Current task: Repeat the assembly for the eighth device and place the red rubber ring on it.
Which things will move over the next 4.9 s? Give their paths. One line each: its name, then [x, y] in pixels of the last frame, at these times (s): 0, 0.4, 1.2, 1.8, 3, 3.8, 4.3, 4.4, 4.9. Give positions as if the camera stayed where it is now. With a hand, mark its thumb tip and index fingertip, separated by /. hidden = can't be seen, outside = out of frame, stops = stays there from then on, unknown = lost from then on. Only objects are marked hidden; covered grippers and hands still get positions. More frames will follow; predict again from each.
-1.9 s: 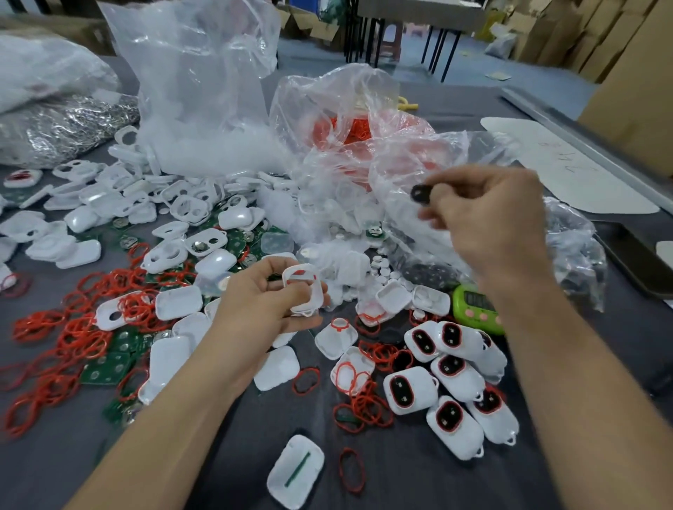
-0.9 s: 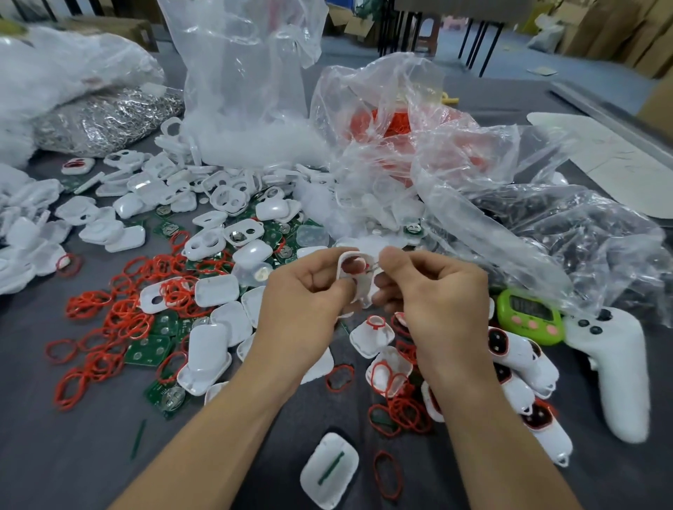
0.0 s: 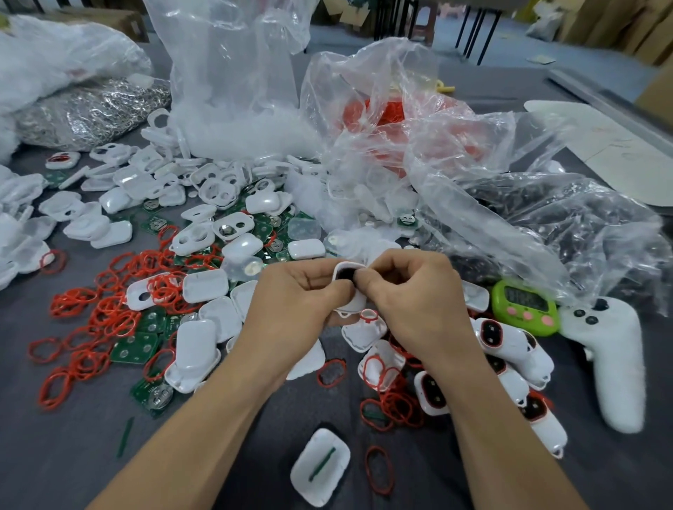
white plastic front housing with red ring: [349, 286] [345, 285] [343, 290] [331, 287] [331, 270] [346, 281] [343, 279] [342, 278] [338, 276]
black oval silicone pad: [346, 274] [345, 277] [343, 285] [337, 277] [324, 263] [340, 274] [336, 273] [334, 271] [330, 271]
left hand: [347, 290]/[368, 272] [340, 277]/[365, 272] [334, 282]/[358, 284] [337, 281]/[354, 280] [311, 246]/[347, 254] [328, 256]/[361, 268] [322, 252]/[359, 268] [321, 252]/[356, 269] [320, 255]/[352, 266]
right hand: [355, 268]/[364, 289] [348, 269]/[359, 291] [350, 281]/[347, 289] [435, 251]/[412, 244] [338, 281]/[333, 278] [345, 284]/[365, 275] [351, 267]/[375, 278] [357, 264]/[377, 272] [329, 287]/[335, 284]

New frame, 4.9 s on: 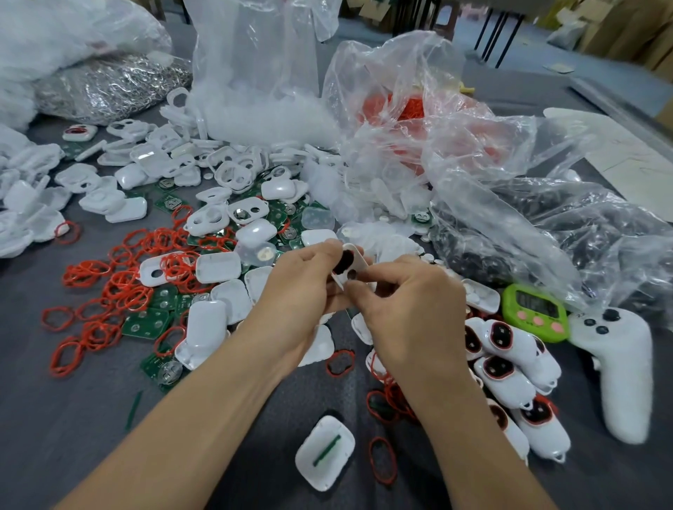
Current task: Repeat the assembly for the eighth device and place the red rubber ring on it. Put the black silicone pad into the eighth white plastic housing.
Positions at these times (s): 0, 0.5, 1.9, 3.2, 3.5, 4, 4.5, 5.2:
white plastic front housing with red ring: [351, 267] [350, 271] [350, 281] [339, 282] [348, 283] stops
black oval silicone pad: [344, 262] [343, 264] [348, 272] [340, 271] [338, 275] hidden hidden hidden
small white plastic button: [358, 279] [356, 277] hidden [338, 294] hidden hidden hidden hidden
translucent plastic insert sheet: hidden hidden hidden [370, 265] [356, 288] [348, 287] stops
left hand: [334, 245]/[366, 259] [333, 241]/[363, 259] [347, 309]/[378, 286] [334, 281]/[363, 267] [327, 231]/[376, 268] [330, 230]/[379, 271] [331, 229]/[373, 271] [325, 220]/[379, 263]
right hand: [342, 278]/[348, 275] [359, 274]/[358, 273] [352, 282]/[348, 263] [379, 247]/[378, 247] [359, 263]/[354, 265] [343, 271]/[337, 264] [352, 271]/[338, 272] [342, 269]/[342, 263]

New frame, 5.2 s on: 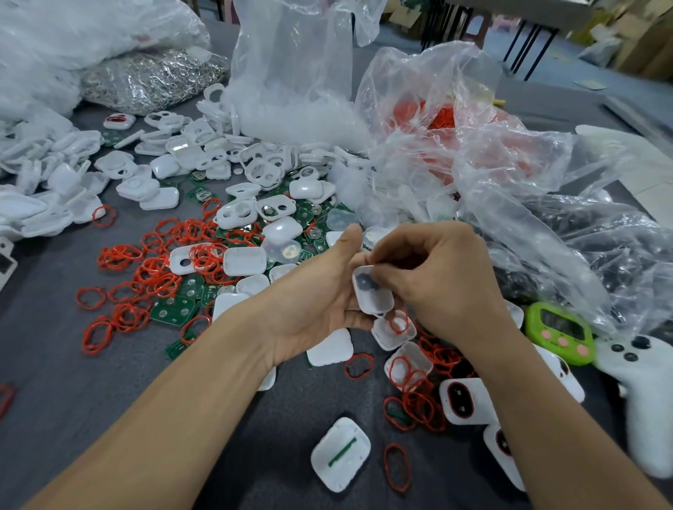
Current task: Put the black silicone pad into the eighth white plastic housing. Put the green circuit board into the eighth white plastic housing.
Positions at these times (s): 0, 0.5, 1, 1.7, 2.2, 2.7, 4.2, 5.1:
white plastic front housing with red ring: [372, 290] [366, 282] [353, 274] [299, 244] [306, 244] [348, 266] [360, 278] [358, 280]
translucent plastic insert sheet: [372, 289] [366, 280] [353, 272] [301, 243] [308, 243] [348, 265] hidden hidden
green circuit board with coin cell: hidden hidden hidden hidden [371, 186] [405, 232] [361, 276] [359, 279]
left hand: [355, 222]/[403, 269] [373, 243]/[391, 265] [354, 276]/[364, 262] [303, 247]/[308, 230] [308, 241]/[315, 228] [331, 221]/[374, 255] [348, 226]/[396, 269] [347, 225]/[398, 266]
right hand: [368, 272]/[369, 266] [418, 258]/[413, 255] [405, 237]/[387, 229] [322, 210]/[315, 202] [359, 197]/[348, 188] [414, 238]/[406, 232] [372, 261]/[365, 259] [364, 257]/[363, 257]

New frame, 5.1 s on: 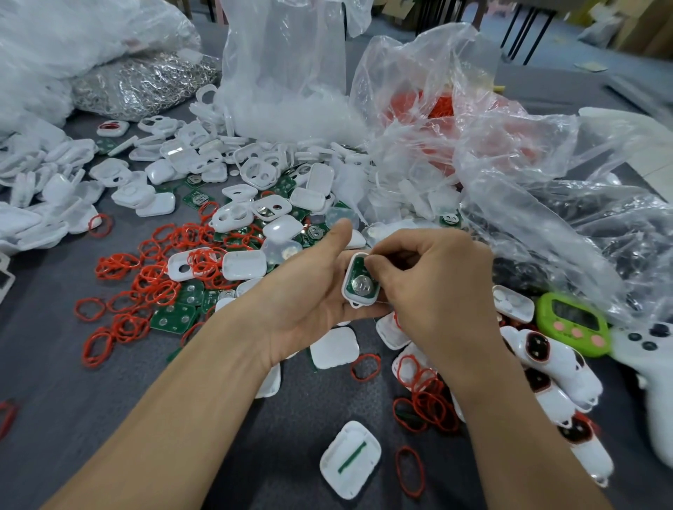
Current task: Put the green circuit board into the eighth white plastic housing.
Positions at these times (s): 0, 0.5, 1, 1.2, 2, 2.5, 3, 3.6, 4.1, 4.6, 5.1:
left hand: [348, 223]/[402, 263] [367, 284]/[402, 269] [371, 280]/[397, 265] [370, 295]/[399, 271] [374, 289]/[401, 269] [368, 296]/[402, 274] [373, 294]/[402, 269] [368, 303]/[401, 280] [372, 304]/[408, 283] [367, 296]/[397, 277] [367, 292]/[394, 270]
right hand: [367, 256]/[366, 256] [403, 241]/[401, 245] [381, 264]/[377, 251] [373, 264]/[369, 253] [378, 261]/[372, 254] [375, 266]/[364, 254] [377, 272]/[367, 259] [370, 278]/[366, 260] [363, 274]/[363, 266] [385, 246]/[373, 252] [470, 258]/[447, 244]

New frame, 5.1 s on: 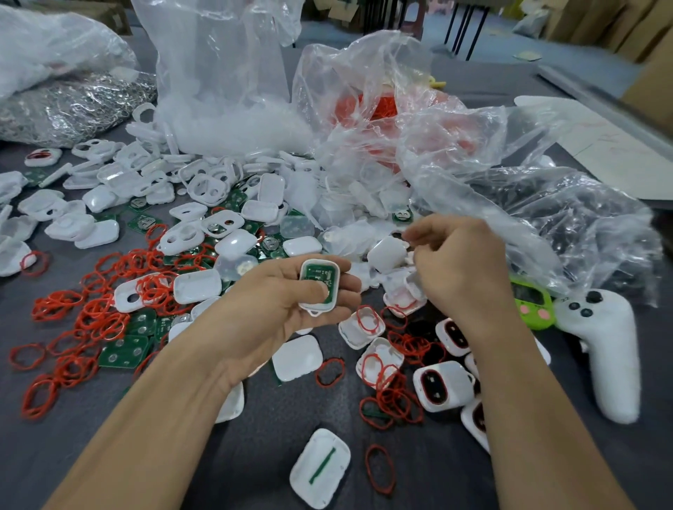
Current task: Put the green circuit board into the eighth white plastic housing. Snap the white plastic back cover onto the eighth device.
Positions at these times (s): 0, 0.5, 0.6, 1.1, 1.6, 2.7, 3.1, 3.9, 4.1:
green circuit board with coin cell: [319, 283] [311, 279] [310, 279] [309, 279] [313, 280] [308, 293] hidden hidden hidden
white plastic back cover: [387, 253] [395, 233] [392, 237] [385, 245] [382, 233] [314, 276] [308, 284] [312, 274] [313, 272]
left hand: [325, 297]/[349, 273] [316, 287]/[340, 263] [318, 285]/[340, 264] [301, 241]/[334, 260] [321, 292]/[341, 264] [291, 232]/[346, 262] [289, 231]/[350, 258] [308, 278]/[343, 257] [310, 273]/[345, 252]
right hand: [422, 251]/[398, 240] [391, 233]/[384, 232] [396, 231]/[386, 231] [387, 238]/[370, 231] [374, 234]/[384, 214] [323, 263]/[318, 248] [318, 270]/[306, 251] [345, 247]/[342, 255] [326, 251]/[320, 267]

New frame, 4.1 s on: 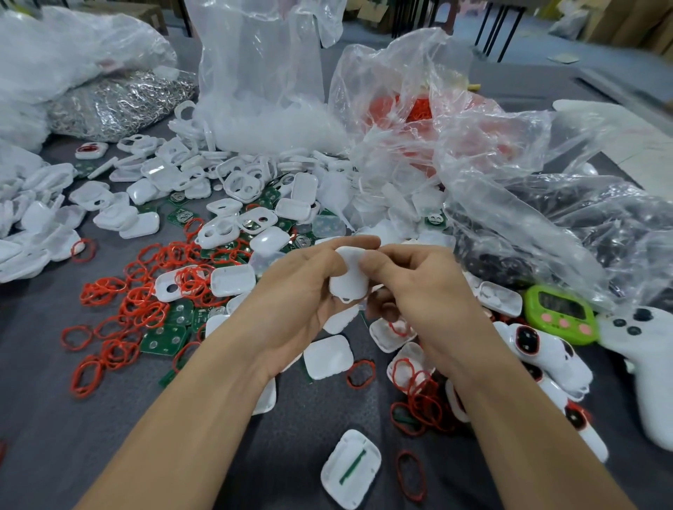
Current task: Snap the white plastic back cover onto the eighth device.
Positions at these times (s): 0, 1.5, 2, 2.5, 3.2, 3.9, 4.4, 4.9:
white plastic front housing with red ring: [349, 274] [359, 270] [356, 266] [360, 262] [366, 262] [367, 253] [358, 259] [365, 252]
white plastic back cover: [349, 272] [359, 268] [357, 265] [362, 262] [368, 262] [368, 252] [358, 258] hidden
left hand: [343, 273]/[379, 253] [359, 257]/[366, 240] [362, 264]/[364, 233] [371, 253]/[332, 299] [376, 259]/[338, 297] [361, 240]/[331, 285] [376, 272]/[365, 292] [367, 282]/[338, 262]
right hand: [360, 252]/[354, 267] [360, 245]/[354, 247] [365, 251]/[353, 256] [365, 253]/[357, 263] [374, 255]/[358, 250] [387, 253]/[365, 241] [371, 259]/[363, 247] [369, 262]/[360, 236]

